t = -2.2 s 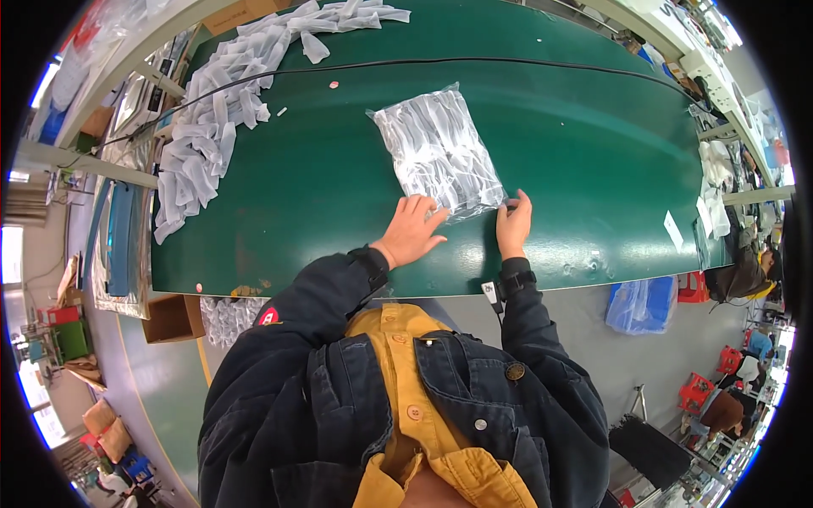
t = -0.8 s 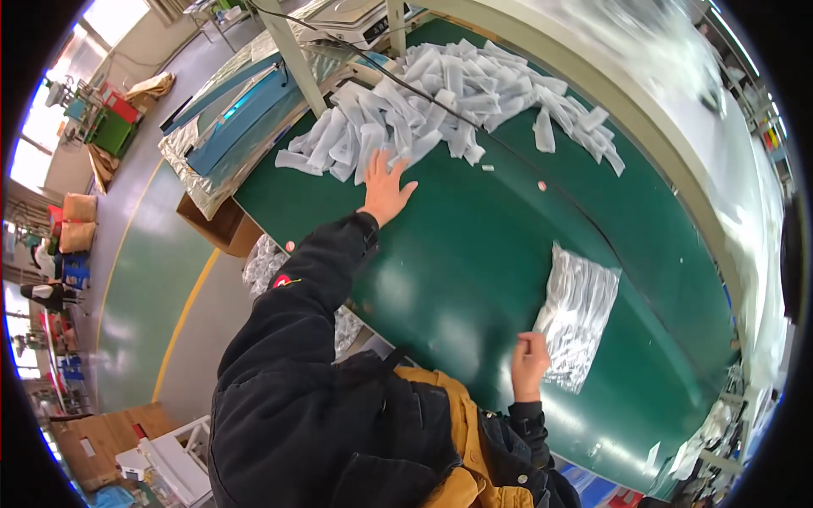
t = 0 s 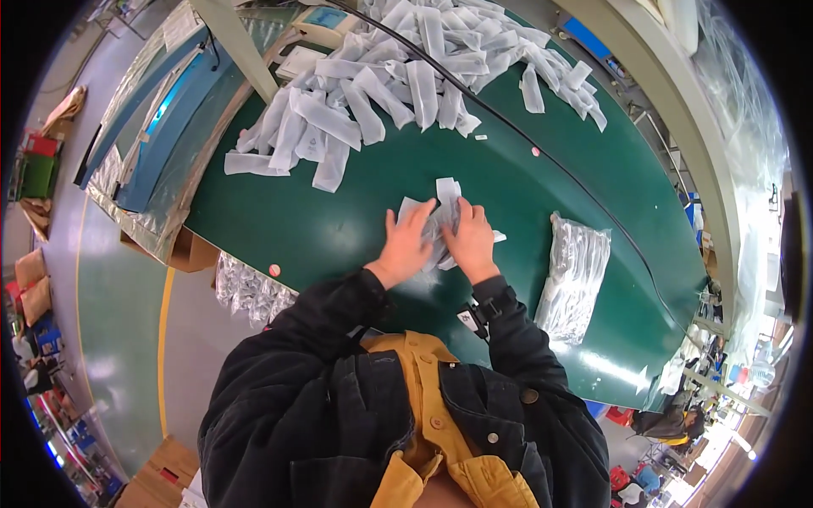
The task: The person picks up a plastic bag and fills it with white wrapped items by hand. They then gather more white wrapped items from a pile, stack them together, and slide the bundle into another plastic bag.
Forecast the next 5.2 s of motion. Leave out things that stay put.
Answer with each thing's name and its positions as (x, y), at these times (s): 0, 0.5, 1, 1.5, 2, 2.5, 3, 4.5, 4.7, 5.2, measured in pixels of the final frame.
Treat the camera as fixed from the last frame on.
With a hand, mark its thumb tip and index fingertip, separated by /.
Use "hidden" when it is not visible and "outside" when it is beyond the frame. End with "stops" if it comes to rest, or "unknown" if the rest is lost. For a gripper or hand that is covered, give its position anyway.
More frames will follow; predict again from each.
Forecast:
stack of white wrapped items: (440, 226) (510, 260) (445, 300) (439, 308) (444, 310) (444, 308) (444, 302) (425, 284) (469, 324) (540, 360)
white wrapped item: hidden (442, 238) (442, 238) (442, 238) (442, 238) (439, 279) hidden hidden hidden hidden
white wrapped item: hidden (441, 222) (441, 222) (441, 222) (441, 222) (441, 222) (425, 247) hidden hidden hidden
left hand: (431, 238)/(431, 203) (425, 289)/(432, 274) (427, 308)/(434, 291) (431, 313)/(437, 301) (437, 314)/(442, 306) (435, 306)/(450, 291) (432, 308)/(448, 288) (417, 309)/(433, 274) (458, 338)/(477, 311) (541, 331)/(546, 326)
right hand: (449, 220)/(461, 205) (510, 245)/(499, 236) (424, 286)/(431, 279) (466, 260)/(476, 246) (460, 280)/(458, 261) (454, 276)/(452, 267) (451, 263)/(453, 253) (427, 308)/(440, 273) (459, 342)/(480, 311) (528, 381)/(559, 365)

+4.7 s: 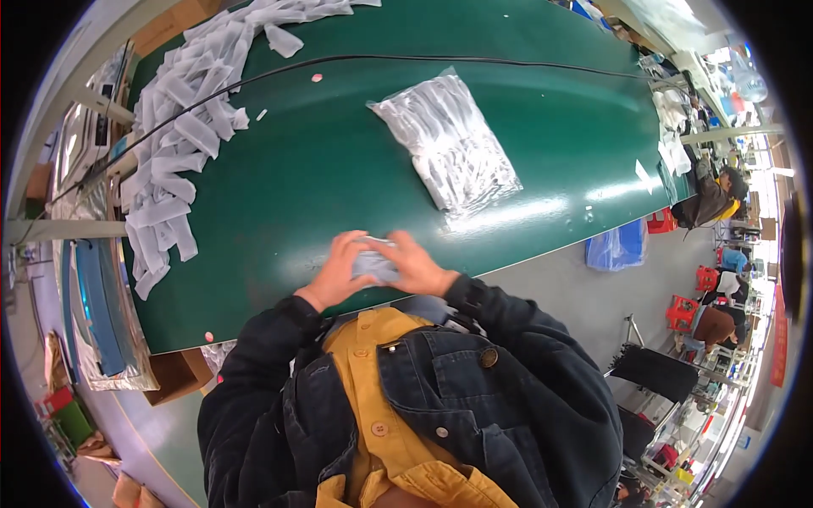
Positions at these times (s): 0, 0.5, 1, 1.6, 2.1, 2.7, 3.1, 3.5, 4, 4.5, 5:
stack of white wrapped items: (373, 260) (494, 235) (472, 157) hidden hidden hidden hidden hidden hidden hidden hidden
bunch of white wrapped items: hidden hidden hidden (157, 243) (186, 223) (258, 195) (244, 202) stops
white wrapped item: hidden hidden hidden hidden hidden hidden (327, 160) (361, 197) (360, 210) stops
stack of white wrapped items: hidden hidden hidden hidden hidden (268, 253) (261, 252) (277, 250) (268, 252) (285, 259) (344, 273)
left hand: (375, 280)/(368, 244) (463, 210)/(463, 200) (485, 210)/(487, 204) (162, 244)/(140, 254) (197, 224)/(178, 226) (263, 221)/(235, 211) (251, 250)/(229, 243) (256, 248)/(249, 245) (252, 247)/(250, 252) (243, 262)/(235, 261) (336, 285)/(334, 273)
right hand: (384, 282)/(372, 241) (503, 264)/(519, 225) (462, 167)/(491, 144) (432, 168)/(435, 148) (190, 220)/(173, 200) (296, 183)/(289, 154) (310, 166)/(313, 153) (335, 184)/(337, 188) (285, 263)/(284, 245) (308, 265)/(310, 250) (378, 227)/(384, 212)

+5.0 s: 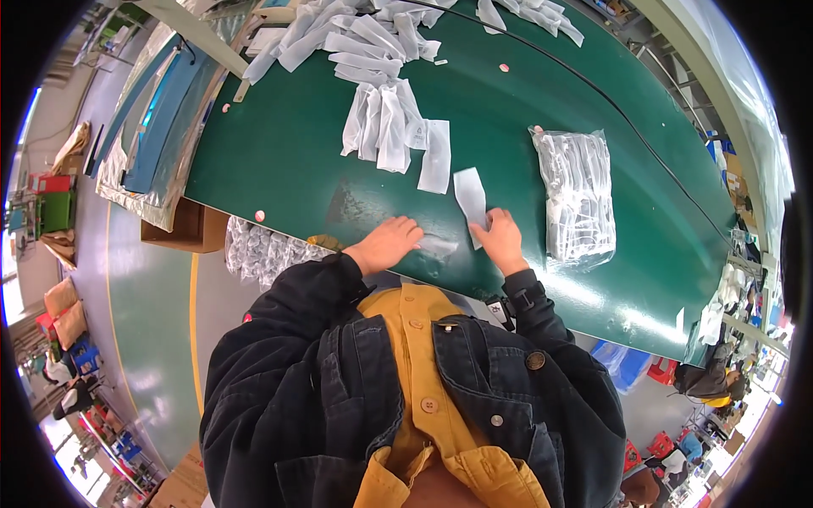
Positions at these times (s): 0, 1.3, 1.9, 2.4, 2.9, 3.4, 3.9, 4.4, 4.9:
white wrapped item: (436, 156) (472, 190) hidden hidden hidden hidden hidden hidden hidden
white wrapped item: hidden hidden hidden hidden (401, 139) (427, 184) (421, 209) hidden hidden
white wrapped item: hidden hidden hidden hidden hidden (399, 140) (399, 140) (431, 137) (482, 184)
left hand: (412, 247)/(417, 236) (410, 239)/(414, 230) (415, 245)/(429, 228) (416, 239)/(426, 224) (416, 248)/(426, 234) (419, 252)/(436, 222) (418, 253)/(434, 226) stops
right hand: (476, 223)/(489, 215) (470, 181)/(460, 177) (416, 167)/(421, 166) (440, 221)/(436, 206) (409, 147)/(396, 145) (436, 169)/(436, 159) (427, 205)/(434, 193) (430, 155)/(432, 148) (492, 183)/(497, 172)

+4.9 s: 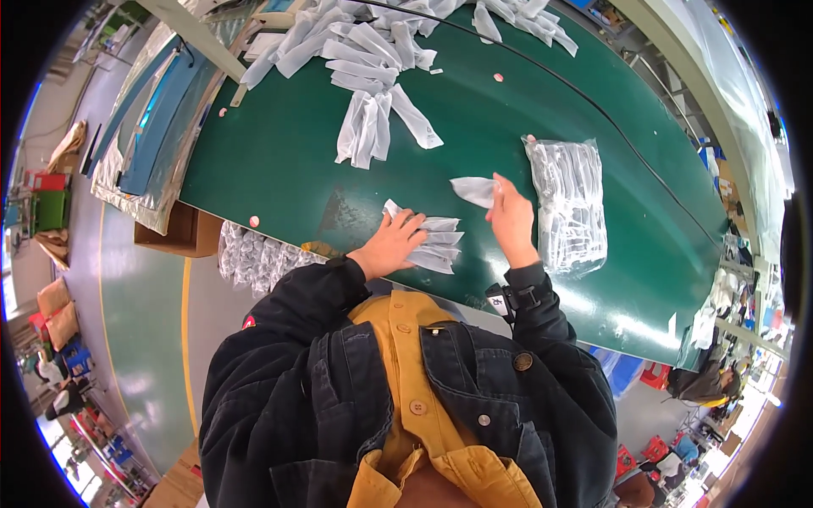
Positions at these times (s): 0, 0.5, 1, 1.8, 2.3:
stack of white wrapped items: (426, 240) (432, 248) (439, 242) (459, 254) (576, 297)
white wrapped item: (476, 192) (462, 202) (448, 222) hidden hidden
left hand: (408, 264)/(425, 233) (411, 268)/(442, 229) (419, 258)/(453, 231) (445, 274)/(464, 247) (547, 270)/(556, 253)
right hand: (486, 190)/(492, 180) (477, 216)/(487, 201) (450, 253)/(461, 223) (462, 278)/(468, 243) (566, 325)/(576, 301)

